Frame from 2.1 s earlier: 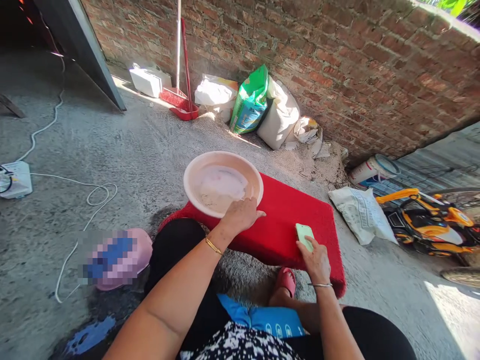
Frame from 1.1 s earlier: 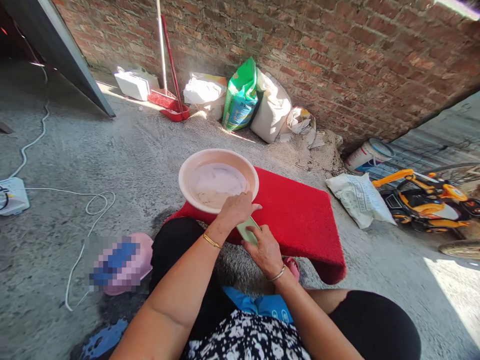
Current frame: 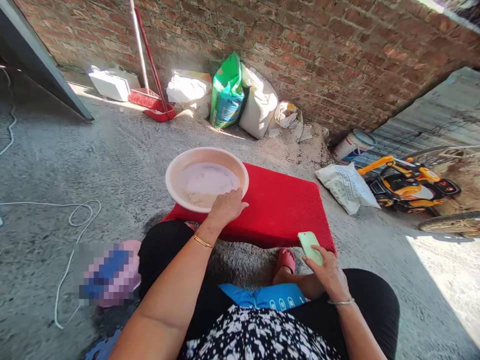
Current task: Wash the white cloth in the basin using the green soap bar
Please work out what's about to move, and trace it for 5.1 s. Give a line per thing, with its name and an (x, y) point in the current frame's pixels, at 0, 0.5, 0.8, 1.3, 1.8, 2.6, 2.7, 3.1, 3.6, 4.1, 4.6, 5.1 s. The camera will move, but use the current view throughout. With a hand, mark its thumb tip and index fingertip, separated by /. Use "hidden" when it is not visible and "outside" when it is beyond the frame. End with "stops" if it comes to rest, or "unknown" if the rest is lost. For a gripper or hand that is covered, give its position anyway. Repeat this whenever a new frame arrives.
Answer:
light green scrub brush: (311, 247) (287, 248) (304, 257) (318, 259) (290, 253) (295, 253) (286, 252) (267, 244) (264, 232) (283, 231) (302, 237) (285, 234)
right hand: (305, 255)/(310, 246) (285, 259)/(292, 243) (298, 265)/(313, 250) (310, 266)/(323, 258) (296, 263)/(297, 249) (300, 263)/(301, 249) (292, 261)/(292, 247) (274, 253)/(272, 238) (262, 245)/(267, 225) (279, 241)/(284, 228) (298, 241)/(303, 235) (281, 243)/(286, 233)

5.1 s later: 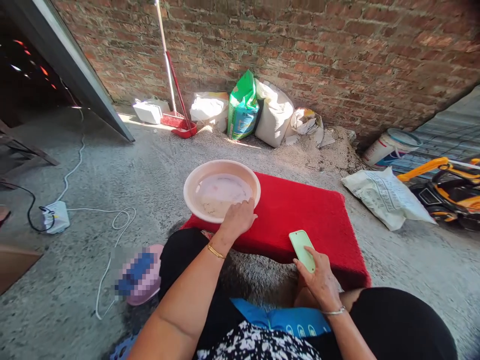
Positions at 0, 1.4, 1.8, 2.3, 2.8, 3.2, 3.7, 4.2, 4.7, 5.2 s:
light green scrub brush: (303, 249) (312, 237) (348, 247) (341, 249) (336, 254) (291, 232) (322, 238) (315, 229) (300, 229) (289, 215)
right hand: (298, 259)/(304, 248) (309, 245)/(313, 237) (342, 249)/(348, 247) (336, 253)/(341, 248) (330, 262)/(335, 255) (288, 240)/(292, 233) (315, 243)/(323, 239) (309, 236)/(317, 231) (298, 240)/(303, 232) (286, 225)/(291, 218)

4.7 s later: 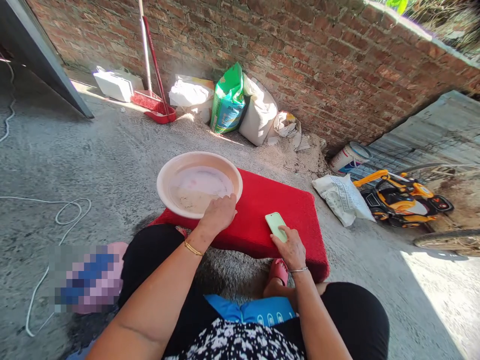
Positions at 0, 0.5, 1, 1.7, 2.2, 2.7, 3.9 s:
light green scrub brush: (277, 226) (268, 213) (303, 232) (305, 236) (301, 240) (302, 240) (266, 223)
right hand: (274, 236)/(279, 228) (264, 222)/(269, 215) (297, 235)/(304, 234) (298, 241)/(304, 238) (295, 245)/(301, 241) (295, 245)/(301, 241) (262, 231)/(266, 224)

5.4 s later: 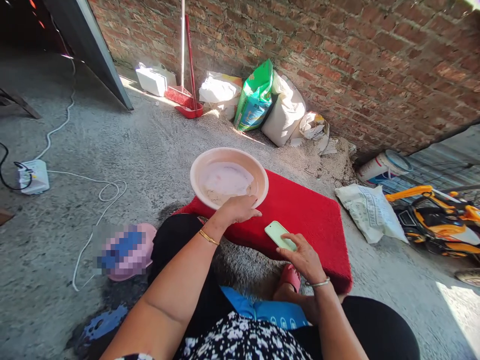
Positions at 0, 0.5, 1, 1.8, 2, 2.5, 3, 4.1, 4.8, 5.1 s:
light green scrub brush: (280, 236) (270, 211) (266, 206) (304, 224) (295, 219) (307, 226) (313, 228) (299, 224) (302, 229) (311, 233)
right hand: (278, 246)/(280, 238) (267, 219)/(271, 212) (263, 214)/(267, 208) (298, 229)/(303, 225) (289, 226)/(295, 222) (303, 231)/(308, 228) (307, 232)/(313, 229) (295, 231)/(300, 226) (298, 237)/(303, 231) (306, 239)/(311, 234)

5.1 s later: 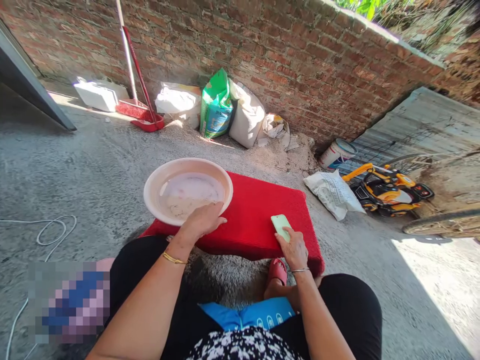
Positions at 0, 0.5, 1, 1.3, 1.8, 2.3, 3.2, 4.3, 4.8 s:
light green scrub brush: (282, 227) (281, 229) (267, 230) (274, 230) (266, 233) (281, 229) (265, 225) stops
right hand: (278, 233)/(282, 228) (278, 237)/(282, 231) (264, 238)/(268, 231) (271, 239)/(275, 232) (262, 245)/(266, 235) (278, 235)/(281, 230) (262, 235)/(265, 227) stops

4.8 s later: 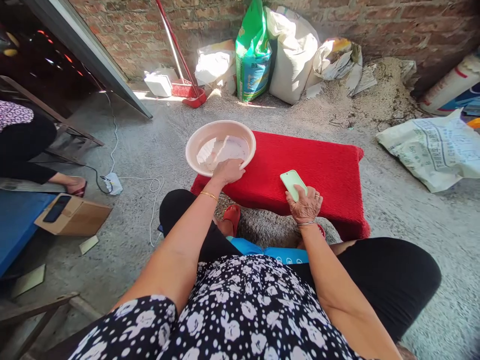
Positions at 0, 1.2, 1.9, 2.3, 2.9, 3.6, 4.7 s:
light green scrub brush: (294, 185) (328, 189) (332, 189) (325, 194) (334, 200) (329, 198) (339, 203)
left hand: (244, 171)/(241, 168) (245, 171)/(243, 167) (251, 169)/(249, 162) stops
right hand: (287, 193)/(295, 186) (319, 192)/(330, 190) (322, 193)/(333, 192) (316, 198)/(327, 195) (324, 204)/(335, 201) (320, 203)/(331, 200) (329, 206)/(340, 205)

